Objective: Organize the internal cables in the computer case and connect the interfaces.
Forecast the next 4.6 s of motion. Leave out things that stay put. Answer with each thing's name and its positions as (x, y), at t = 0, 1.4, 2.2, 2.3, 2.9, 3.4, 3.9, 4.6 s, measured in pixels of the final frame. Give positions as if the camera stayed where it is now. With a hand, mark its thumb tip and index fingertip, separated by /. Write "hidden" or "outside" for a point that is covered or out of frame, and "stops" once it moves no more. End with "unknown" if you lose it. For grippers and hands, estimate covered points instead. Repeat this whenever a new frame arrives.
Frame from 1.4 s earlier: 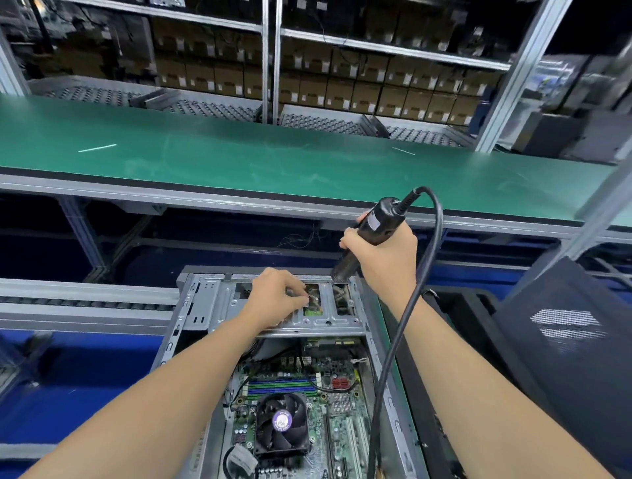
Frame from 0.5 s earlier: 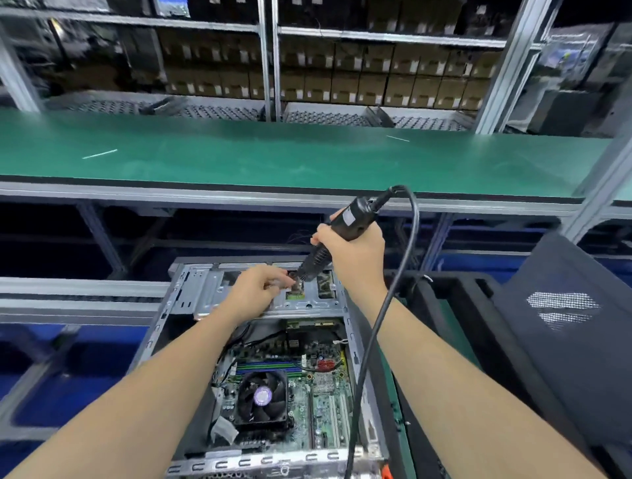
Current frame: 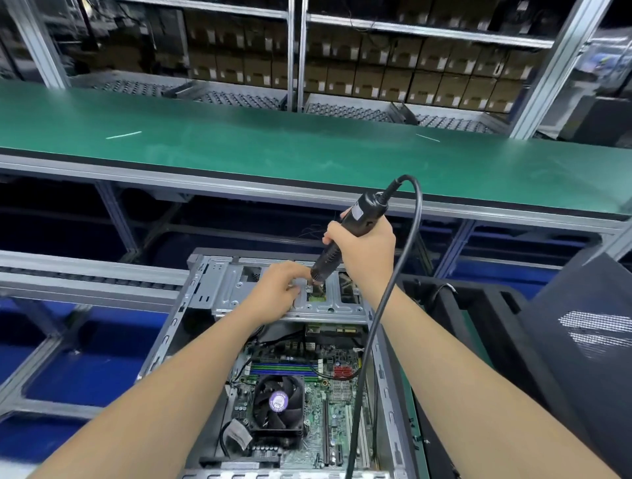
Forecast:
black corded electric screwdriver: (352, 228) (521, 408) (535, 426) (537, 421) (545, 370) (496, 328) (416, 296) (396, 232)
left hand: (294, 287)/(315, 280) (476, 383)/(473, 371) (445, 423)/(454, 423) (457, 412)/(457, 407) (475, 287)/(486, 301) (413, 256)/(418, 271) (323, 266)/(331, 265) (307, 269)/(314, 262)
right hand: (330, 230)/(340, 227) (507, 413)/(502, 398) (523, 421)/(515, 406) (530, 414)/(516, 403) (551, 349)/(530, 312) (454, 312)/(456, 278) (374, 284)/(374, 266) (361, 233)/(358, 232)

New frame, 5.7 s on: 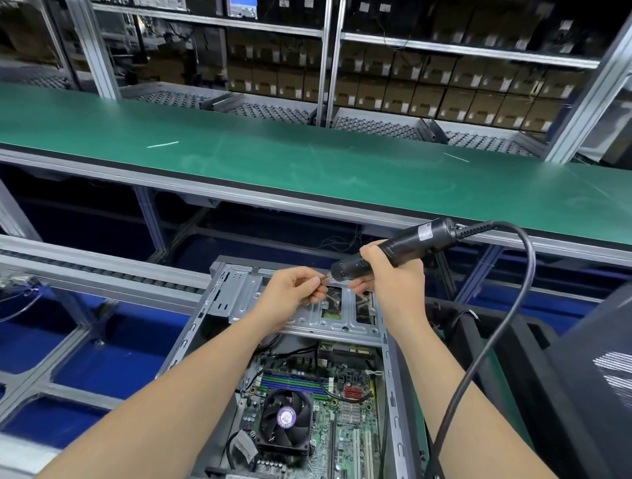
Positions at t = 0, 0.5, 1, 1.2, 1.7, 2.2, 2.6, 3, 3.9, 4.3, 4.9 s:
black corded electric screwdriver: (397, 248) (392, 236) (411, 234) (405, 234) (397, 236) (402, 241) (405, 244) (406, 243) (420, 242) (543, 319) outside
left hand: (316, 283)/(327, 284) (337, 298)/(354, 302) (342, 298)/(369, 303) (348, 298)/(368, 304) (353, 299)/(374, 304) (362, 304)/(371, 307) (365, 303)/(373, 306) (365, 303)/(374, 307) (352, 298)/(372, 300) (417, 301)/(447, 309) (473, 445)/(476, 450)
right hand: (364, 249)/(364, 251) (365, 243)/(367, 247) (383, 244)/(396, 231) (378, 243)/(390, 230) (372, 245)/(387, 235) (376, 249)/(392, 235) (379, 250)/(396, 236) (380, 250)/(396, 238) (390, 247)/(406, 241) (501, 308)/(516, 307) (565, 462)/(566, 440)

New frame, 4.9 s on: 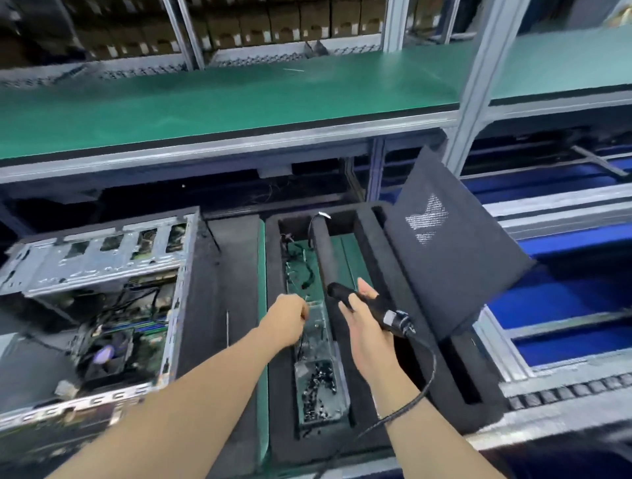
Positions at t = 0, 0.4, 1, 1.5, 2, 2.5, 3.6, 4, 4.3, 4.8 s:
black corded electric screwdriver: (367, 307) (370, 307) (372, 294) (290, 241) (84, 248) (72, 242) (85, 173) (96, 181) stops
left hand: (296, 316)/(305, 319) (304, 328)/(312, 327) (307, 293)/(314, 294) (188, 242)/(194, 237) (84, 263)/(100, 252) (96, 261)/(103, 252) (98, 256)/(122, 250) (97, 263)/(123, 259) stops
right hand: (353, 299)/(359, 283) (354, 298)/(358, 285) (355, 283)/(354, 276) (256, 234)/(256, 226) (47, 249)/(36, 243) (45, 242)/(38, 234) (57, 182)/(69, 166) (71, 192)/(85, 182) (76, 196)/(94, 187) (68, 197)/(92, 189)

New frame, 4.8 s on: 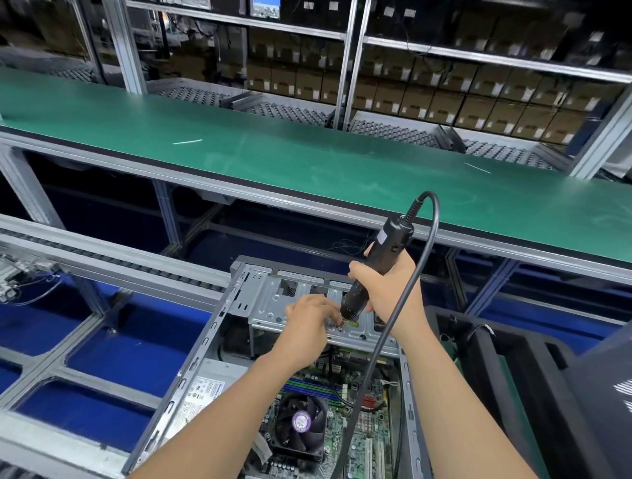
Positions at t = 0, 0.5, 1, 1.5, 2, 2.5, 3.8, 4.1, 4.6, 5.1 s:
black corded electric screwdriver: (379, 262) (375, 263) (386, 268) (391, 264) (389, 270) (390, 271) (418, 268) (422, 271) (415, 271) (398, 264)
left hand: (315, 319)/(339, 323) (311, 320)/(342, 315) (318, 321)/(342, 324) (347, 326)/(342, 323) (345, 326)/(343, 326) (314, 326)/(304, 325) (350, 326)/(347, 323) (349, 329)/(343, 325) (351, 333)/(350, 327) (348, 340)/(332, 346)
right hand: (349, 265)/(366, 262) (345, 265)/(364, 253) (359, 271)/(376, 265) (358, 266)/(380, 256) (359, 274)/(378, 263) (359, 276)/(377, 264) (388, 263)/(405, 254) (394, 267)/(409, 259) (380, 271)/(398, 260) (367, 268)/(385, 257)

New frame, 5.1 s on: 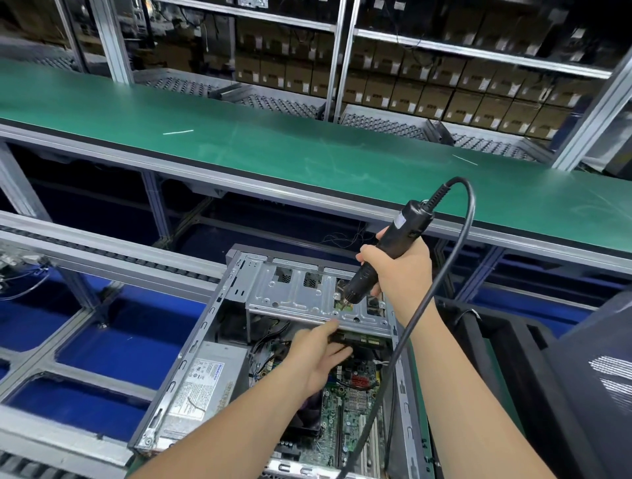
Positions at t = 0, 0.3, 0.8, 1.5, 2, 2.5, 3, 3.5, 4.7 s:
black corded electric screwdriver: (390, 247) (380, 247) (376, 249) (377, 251) (370, 250) (389, 245) (595, 343) outside (591, 448)
left hand: (343, 322)/(327, 330) (344, 325)/(332, 331) (341, 326)/(332, 330) (337, 314)/(324, 328) (338, 316)/(328, 328) (338, 315)/(332, 326) (430, 336)/(404, 318) (548, 459)/(572, 461) outside
right hand: (361, 251)/(378, 241) (351, 252)/(370, 243) (348, 253)/(367, 244) (348, 257)/(366, 246) (344, 254)/(361, 247) (363, 248)/(375, 245) (554, 319)/(570, 317) outside (563, 436)/(572, 427)

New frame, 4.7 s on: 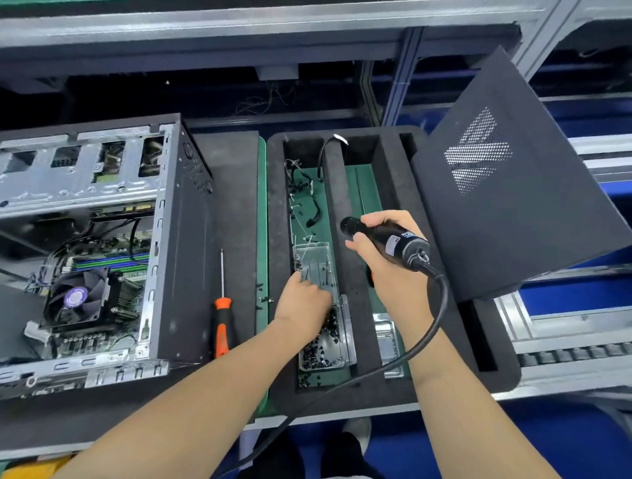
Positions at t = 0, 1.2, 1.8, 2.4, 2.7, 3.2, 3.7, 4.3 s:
black corded electric screwdriver: (385, 240) (385, 253) (395, 257) (415, 245) (410, 218) (330, 211) (216, 206) outside
left hand: (305, 312)/(313, 317) (311, 313)/(317, 314) (314, 311)/(319, 306) (328, 264)/(325, 263) (293, 220)/(294, 221) (215, 211)/(211, 205) (140, 224)/(137, 223) (55, 215)/(55, 221)
right hand: (362, 238)/(370, 226) (360, 250)/(369, 238) (369, 255)/(379, 243) (384, 242)/(394, 231) (373, 216)/(382, 205) (286, 217)/(291, 197) (166, 217)/(169, 193) outside

